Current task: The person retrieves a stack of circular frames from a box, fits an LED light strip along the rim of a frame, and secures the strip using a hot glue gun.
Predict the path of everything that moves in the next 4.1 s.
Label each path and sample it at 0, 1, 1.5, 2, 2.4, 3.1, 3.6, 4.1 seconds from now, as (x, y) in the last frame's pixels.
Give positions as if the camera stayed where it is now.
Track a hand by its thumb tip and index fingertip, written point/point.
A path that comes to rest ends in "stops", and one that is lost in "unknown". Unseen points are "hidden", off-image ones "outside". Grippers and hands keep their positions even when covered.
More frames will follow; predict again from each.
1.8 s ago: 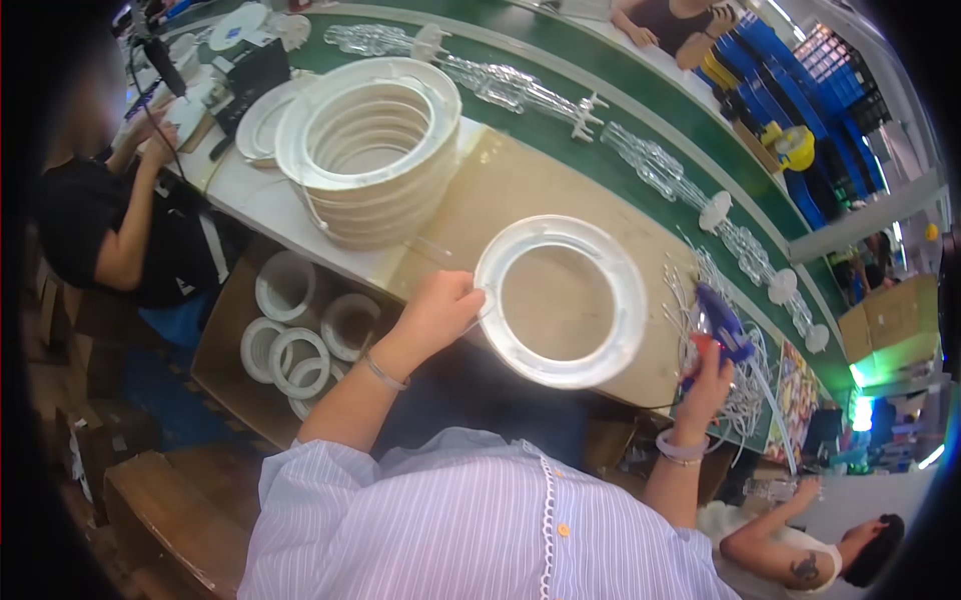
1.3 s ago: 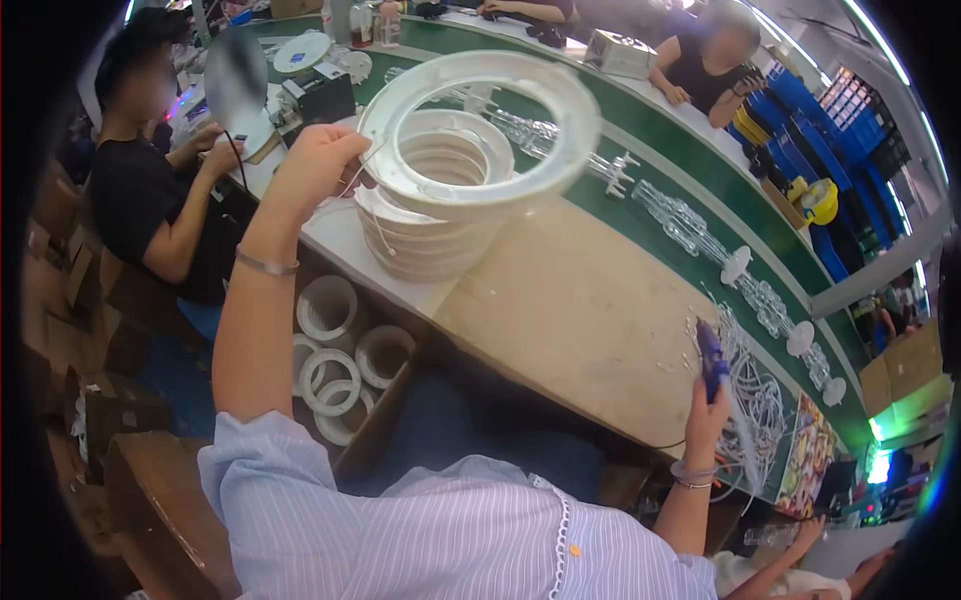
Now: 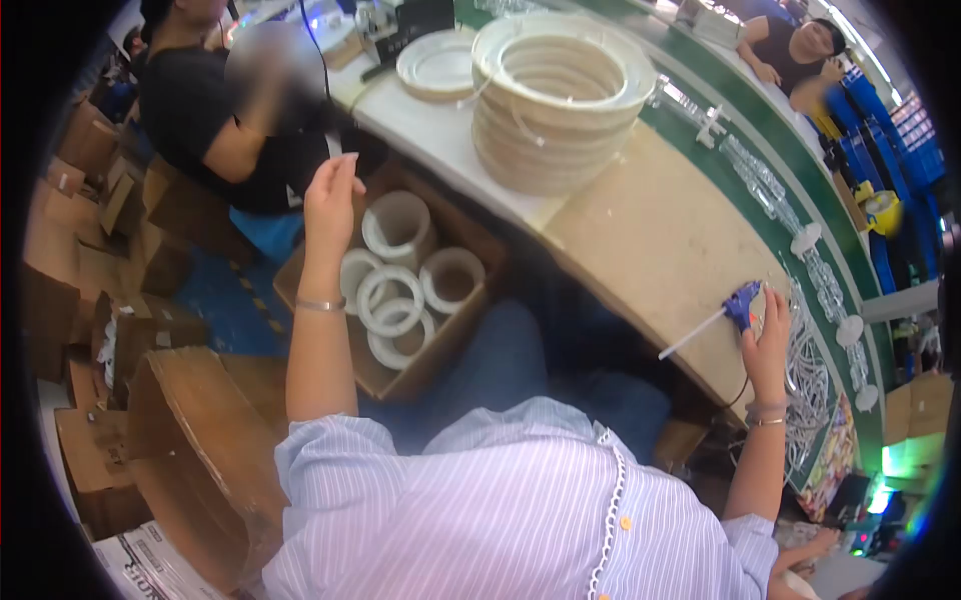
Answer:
stack of white ring frames: (399, 334) (399, 334) (395, 331) (408, 354) (408, 357) (397, 341) (362, 298) (399, 321)
left hand: (350, 160)/(360, 158) (418, 323)/(418, 324) (430, 347)/(421, 350) (424, 345)/(430, 346) (429, 369)/(439, 370) (419, 398)/(431, 405) (446, 228)/(453, 232) (478, 271)/(470, 261)
right hand: (757, 330)/(769, 290) (545, 242)/(523, 239) (546, 248)/(534, 243) (556, 236)/(551, 237) (512, 231)/(518, 242) (555, 257)/(537, 249) (510, 260)/(505, 242) (487, 349)/(494, 340)

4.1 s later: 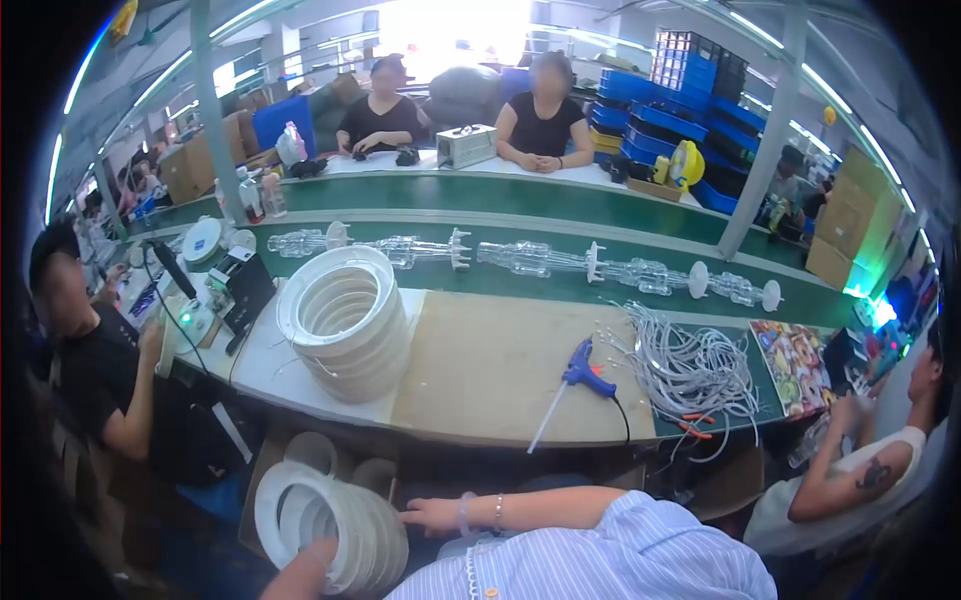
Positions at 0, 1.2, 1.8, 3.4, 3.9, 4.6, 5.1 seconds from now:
stack of white ring frames: (330, 528) (485, 348) (499, 358) (485, 364) (495, 363) (507, 362) (523, 364)
left hand: (365, 472)/(360, 467) (509, 396)/(491, 401) (450, 339)/(447, 325) (395, 382)/(403, 371) unknown
right hand: (398, 521)/(409, 513) (605, 431)/(621, 389) (561, 357)/(574, 325) (559, 366)/(566, 353) (602, 398)/(601, 373) (571, 384)/(567, 378) (671, 365)/(671, 350)

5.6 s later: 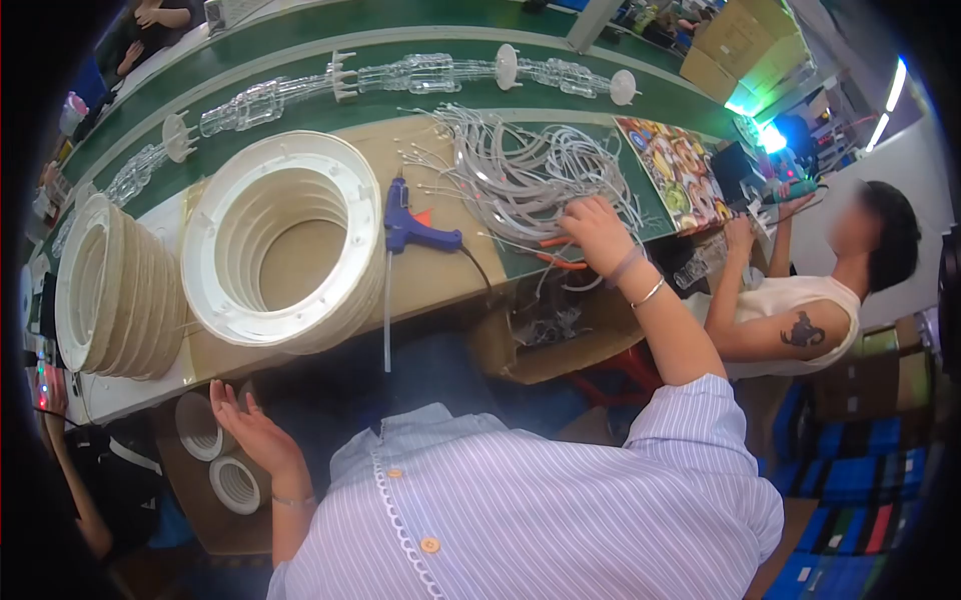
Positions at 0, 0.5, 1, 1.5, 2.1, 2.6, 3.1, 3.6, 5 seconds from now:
LED light strip with wire: hidden (576, 236) (614, 219) (670, 228) (729, 94) (674, 46) (669, 29) outside (258, 67)
left hand: (220, 406)/(211, 384) (229, 403)/(220, 382) (233, 405)/(225, 384) (236, 401)/(230, 379) unknown
right hand: (577, 232)/(569, 227) (591, 241)/(581, 236) (621, 225)/(612, 217) (671, 205)/(671, 196) (733, 76)/(730, 70) (714, 1)/outside outside outside outside

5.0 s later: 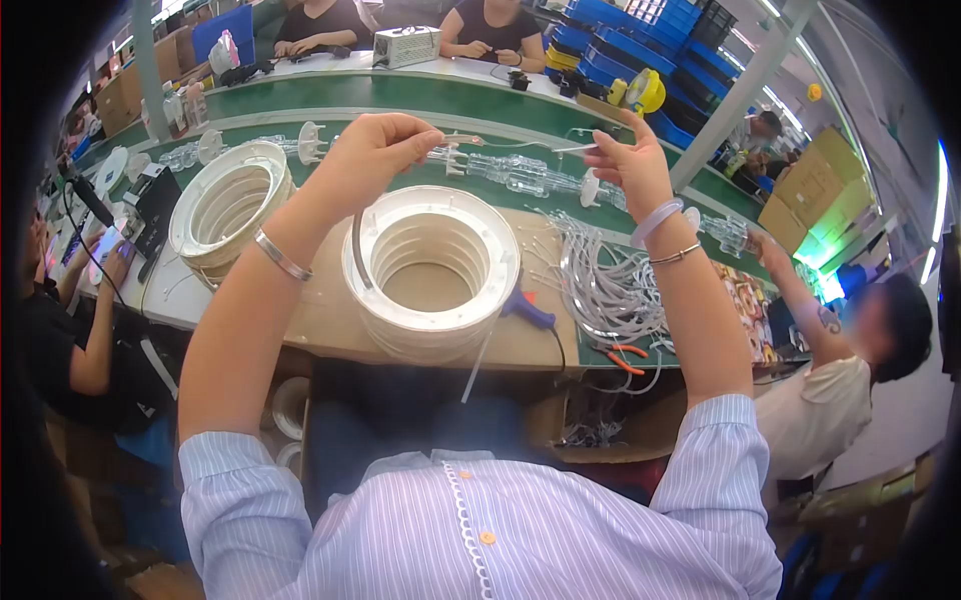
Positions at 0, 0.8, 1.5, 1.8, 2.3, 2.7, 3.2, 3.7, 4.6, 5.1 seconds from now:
LED light strip with wire: (478, 138) (482, 128) (466, 58) (466, 54) (453, 164) (471, 187) (457, 203) (460, 210) stops
left hand: (436, 131)/(442, 143) (440, 166)/(436, 172) (408, 133)/(376, 107) (423, 121)/(431, 119) (371, 173)/(374, 166) (381, 158)/(384, 156) (400, 208)/(390, 210) (402, 212)/(394, 212) (389, 211)/(390, 212) (402, 215)/(400, 213)
right hand: (599, 131)/(600, 123) (523, 146)/(524, 144) (515, 109)/(518, 99) (535, 106)/(539, 99) (532, 204)/(531, 216) (528, 236)/(518, 224) (521, 240)/(516, 231) (518, 247)/(509, 234) stops

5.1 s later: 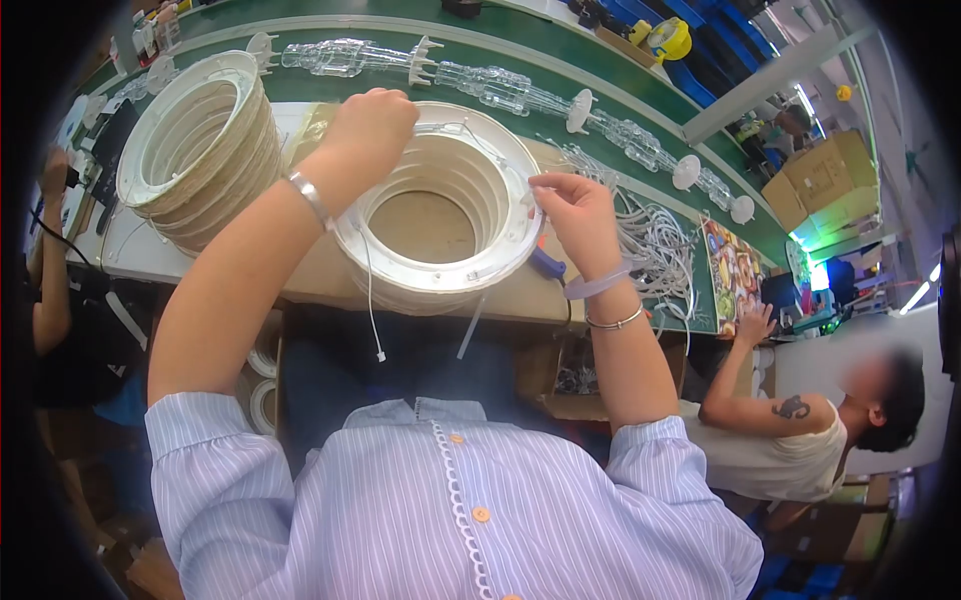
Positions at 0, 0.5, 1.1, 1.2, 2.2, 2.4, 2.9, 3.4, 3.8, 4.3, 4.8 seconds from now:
blue hot glue gun: (547, 262) (547, 262) (547, 262) (547, 262) (576, 242) (621, 239) (589, 224) (535, 236) (536, 239) (531, 237) (526, 231)
left hand: (403, 136)/(401, 134) (465, 277)/(472, 264) (438, 274)/(442, 267) (434, 277)/(439, 269) (332, 230)/(342, 218) (337, 233)/(341, 231) (375, 278)/(370, 248) (410, 303)/(401, 280) (382, 297)/(378, 262) (368, 293)/(369, 264) (367, 290)/(369, 265)
right hand: (538, 188)/(529, 179) (530, 195)/(532, 178) (523, 205)/(517, 185) (522, 205)/(517, 185) (584, 276)/(575, 242) (622, 284)/(608, 245) (612, 248)/(585, 236) (559, 253)/(545, 242) (560, 258)/(549, 243) (555, 258)/(545, 245) (548, 253)/(540, 239)

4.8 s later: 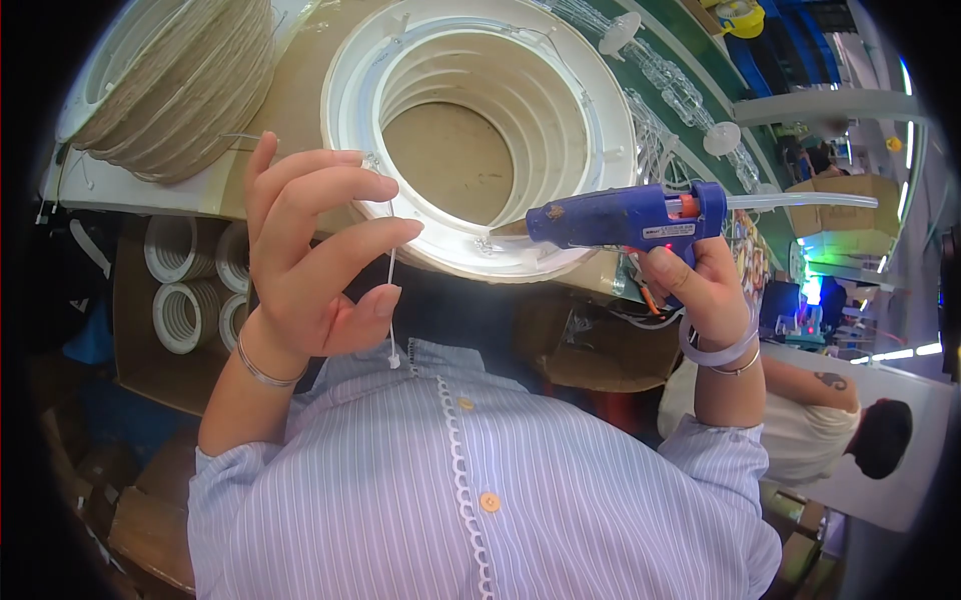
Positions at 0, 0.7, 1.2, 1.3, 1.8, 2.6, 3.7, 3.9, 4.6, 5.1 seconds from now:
blue hot glue gun: (637, 220) (722, 230) (703, 223) (703, 224) (712, 221) (739, 163) (702, 131) (703, 130) (637, 28) (635, 27)
right hand: (652, 256)/(634, 224) (726, 264)/(711, 224) (708, 251)/(699, 227) (709, 250)/(701, 226) (719, 247)/(714, 221) (737, 188)/(716, 182) (697, 152)/(689, 163) (694, 155)/(691, 153) (629, 52)/(621, 65) (627, 53)/(625, 73)

